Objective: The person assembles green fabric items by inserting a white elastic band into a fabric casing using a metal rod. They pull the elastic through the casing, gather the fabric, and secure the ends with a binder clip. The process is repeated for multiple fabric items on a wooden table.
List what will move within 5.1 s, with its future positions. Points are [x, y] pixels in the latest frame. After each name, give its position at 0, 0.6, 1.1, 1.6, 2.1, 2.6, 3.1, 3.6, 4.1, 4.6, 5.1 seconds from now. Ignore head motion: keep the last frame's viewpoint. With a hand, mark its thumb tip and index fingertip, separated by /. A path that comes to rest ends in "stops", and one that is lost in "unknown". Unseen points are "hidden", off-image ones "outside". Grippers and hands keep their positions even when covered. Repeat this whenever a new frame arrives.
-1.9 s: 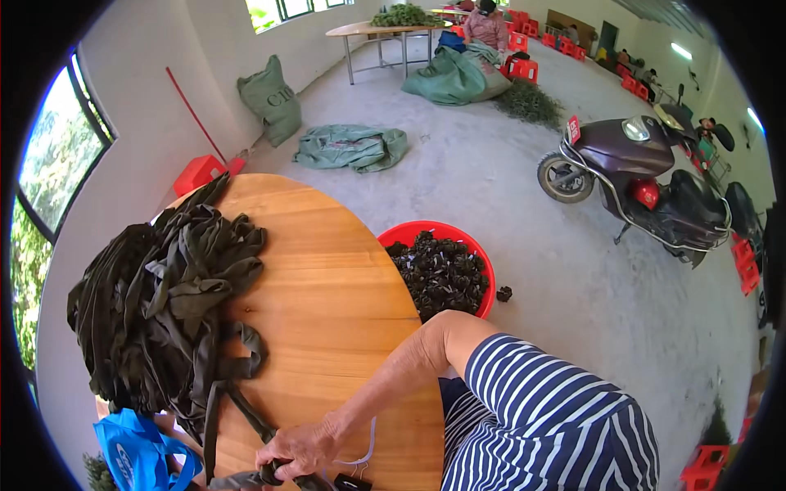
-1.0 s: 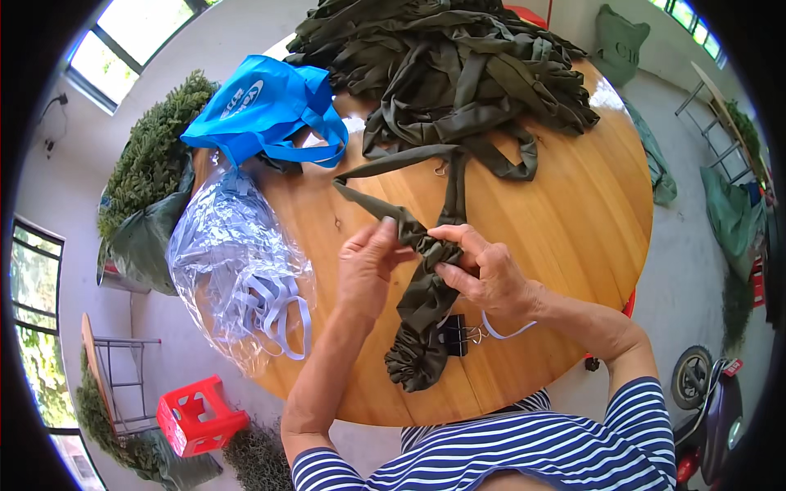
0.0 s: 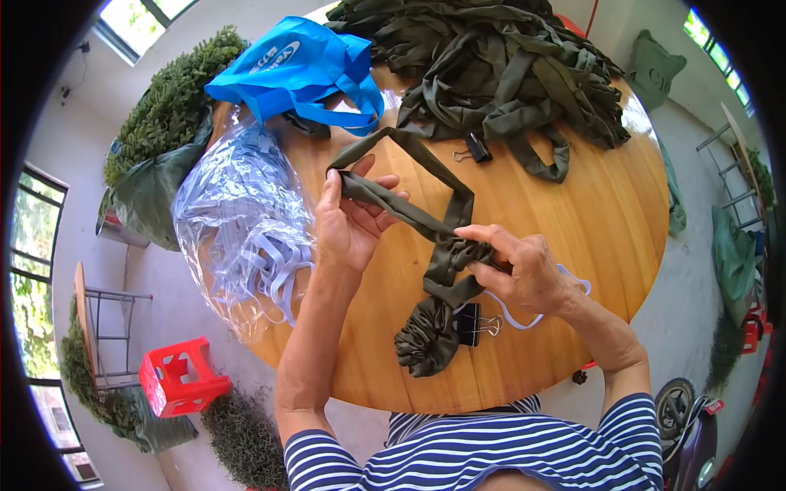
green fabric casing: [440, 233] [434, 222] [430, 205] [429, 214] [429, 221] [450, 227] [439, 229] [442, 218] [458, 223] [422, 210] [447, 218]
left hand: [334, 169]/[371, 164] [391, 179]/[415, 180] [340, 167]/[358, 162] [463, 223]/[470, 218] [361, 172]/[384, 180] [430, 200]/[454, 193] [396, 190]/[388, 199] [395, 189]/[403, 186] [436, 204]/[443, 207] [325, 161]/[335, 164] [385, 177]/[400, 183]
right hand: [478, 269]/[465, 230] [479, 247]/[457, 243] [524, 205]/[510, 191] [482, 243]/[470, 213] [496, 247]/[486, 234] [484, 258]/[475, 216] [495, 261]/[467, 235] [484, 260]/[470, 221] [483, 250]/[474, 205] [525, 266]/[517, 248] [494, 259]/[478, 220]

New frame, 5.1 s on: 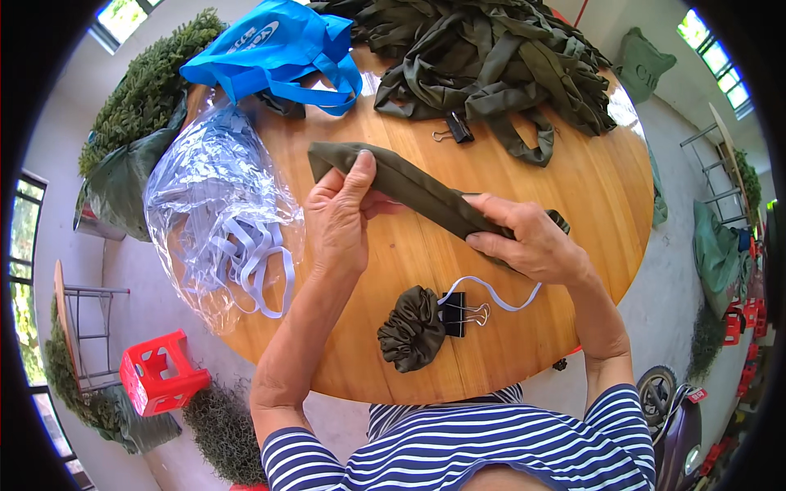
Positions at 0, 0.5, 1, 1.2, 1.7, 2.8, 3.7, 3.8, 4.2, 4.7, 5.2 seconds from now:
green fabric casing: [427, 199] [456, 192] [429, 224] [453, 247] [504, 242] [429, 218] [426, 212] [429, 215] [446, 217] [490, 246] [499, 258]
white elastic band: [510, 306] [507, 295] [548, 243] [522, 291] [509, 340] [438, 355] [458, 337] [456, 337] [459, 336] [503, 349] [500, 338]
left hand: [361, 155]/[377, 161] [405, 171]/[421, 184] [394, 182]/[407, 189] [432, 207]/[450, 211] [467, 279]/[480, 277] [378, 168]/[394, 170] [366, 163]/[385, 160] [388, 175]/[405, 178] [423, 187]/[439, 195] [357, 122]/[408, 141] [392, 194]/[385, 173]
right hand: [476, 243]/[459, 201] [477, 227]/[456, 198] [458, 258]/[446, 208] [477, 176]/[492, 129] [567, 125]/[562, 143] [440, 255]/[436, 194] [461, 237]/[438, 199] [458, 237]/[438, 194] [464, 234]/[452, 184] [516, 257]/[491, 223] [539, 277]/[519, 249]

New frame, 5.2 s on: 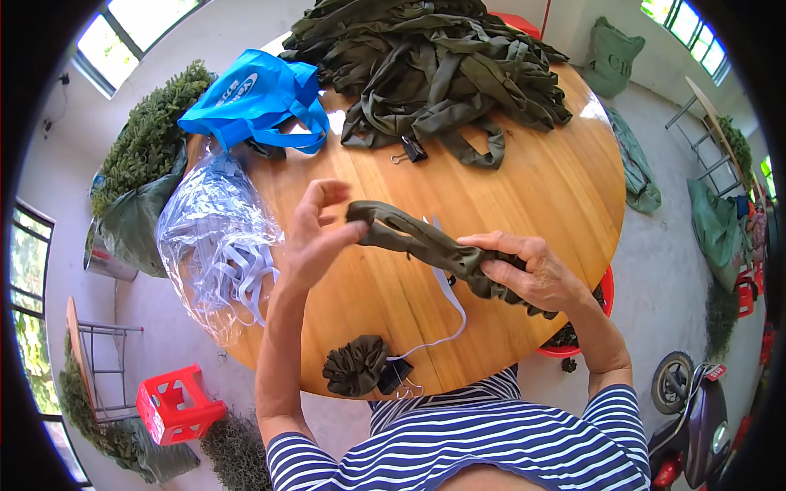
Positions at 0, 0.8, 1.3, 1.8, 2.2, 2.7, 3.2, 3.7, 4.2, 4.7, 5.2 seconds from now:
green fabric casing: [448, 254] [437, 273] [389, 253] [376, 259] [364, 254] [375, 242] [395, 254] [397, 268] [398, 279] [406, 279] [417, 288]
white elastic band: [459, 327] [463, 349] [415, 326] [393, 314] [372, 305] [388, 323] [386, 328] [390, 336] [373, 320] stops
left hand: [353, 213]/[345, 197] [413, 258]/[425, 264] [291, 189]/[305, 197] [261, 206]/[284, 210] [241, 204]/[266, 204] [341, 226]/[366, 221] [364, 239]/[387, 239] [376, 251]/[393, 241] [336, 248]/[353, 237] [367, 259]/[370, 234] [362, 254]/[367, 232]
right hand: [488, 267]/[464, 244] [457, 295]/[446, 267] [464, 313]/[471, 296] [466, 303]/[471, 284] [468, 304]/[461, 290] [428, 281]/[414, 231] [435, 274]/[418, 250] [435, 287]/[424, 254] [452, 294]/[420, 268] [439, 295]/[420, 249] [439, 299]/[413, 273]

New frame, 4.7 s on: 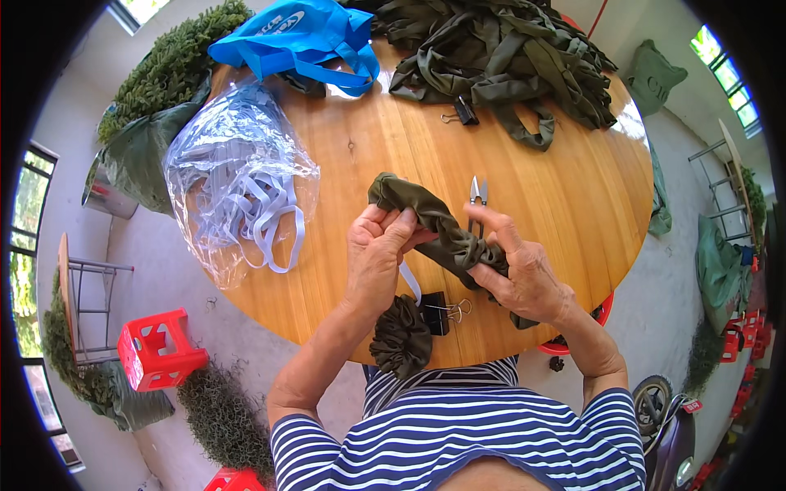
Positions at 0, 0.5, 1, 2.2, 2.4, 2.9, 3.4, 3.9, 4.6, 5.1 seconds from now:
green fabric casing: [448, 239] [457, 251] [455, 249] [450, 229] [445, 231] [445, 284] [445, 265] [473, 242] [460, 209] [443, 221]
thin metal rod: hidden hidden hidden [365, 168] [363, 164] [491, 135] [524, 115] [585, 81] [616, 69] [600, 94]
white elastic band: [410, 281] [410, 281] [419, 289] [410, 268] [385, 198] [499, 205] [451, 244] [509, 217] [512, 190] [494, 125]
left hand: [411, 211]/[415, 186] [405, 205]/[411, 184] [431, 226]/[439, 205] [410, 192]/[430, 195] [417, 196]/[436, 204] [456, 173]/[477, 219] [450, 229]/[441, 238] [430, 283]/[436, 282] [423, 243]/[423, 250] [444, 212]/[436, 224]
right hand: [478, 262]/[469, 210] [479, 267]/[455, 235] [465, 266]/[462, 249] [477, 273]/[479, 271] [453, 264]/[457, 260] [484, 99]/[468, 139] [515, 92]/[487, 120] [558, 65]/[533, 84] [596, 54]/[576, 66] [599, 75]/[584, 81]

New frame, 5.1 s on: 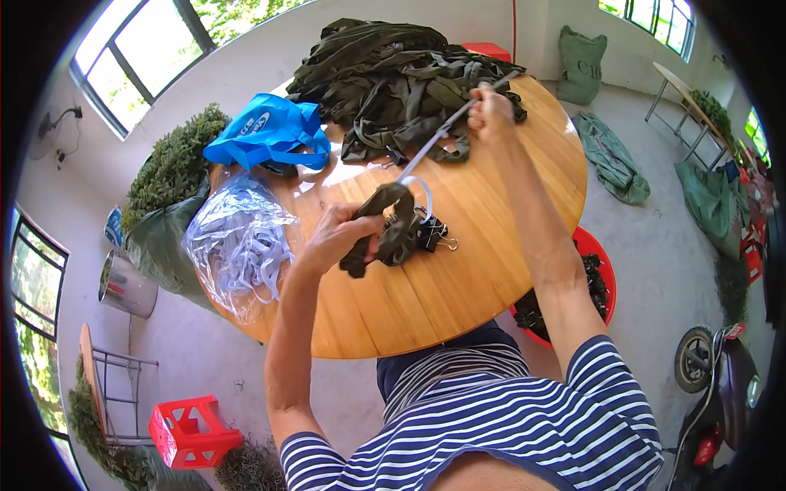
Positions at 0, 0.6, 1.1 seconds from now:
green fabric casing: [383, 227] [401, 171] [421, 163]
thin metal rod: [484, 96] [489, 121] [492, 141]
white elastic band: [420, 157] [431, 194] [435, 198]
left hand: [381, 220]/[381, 232] [423, 160]/[411, 165] [431, 158]/[424, 156]
right hand: [482, 82]/[472, 93] [448, 145]/[444, 112] [444, 140]/[428, 132]

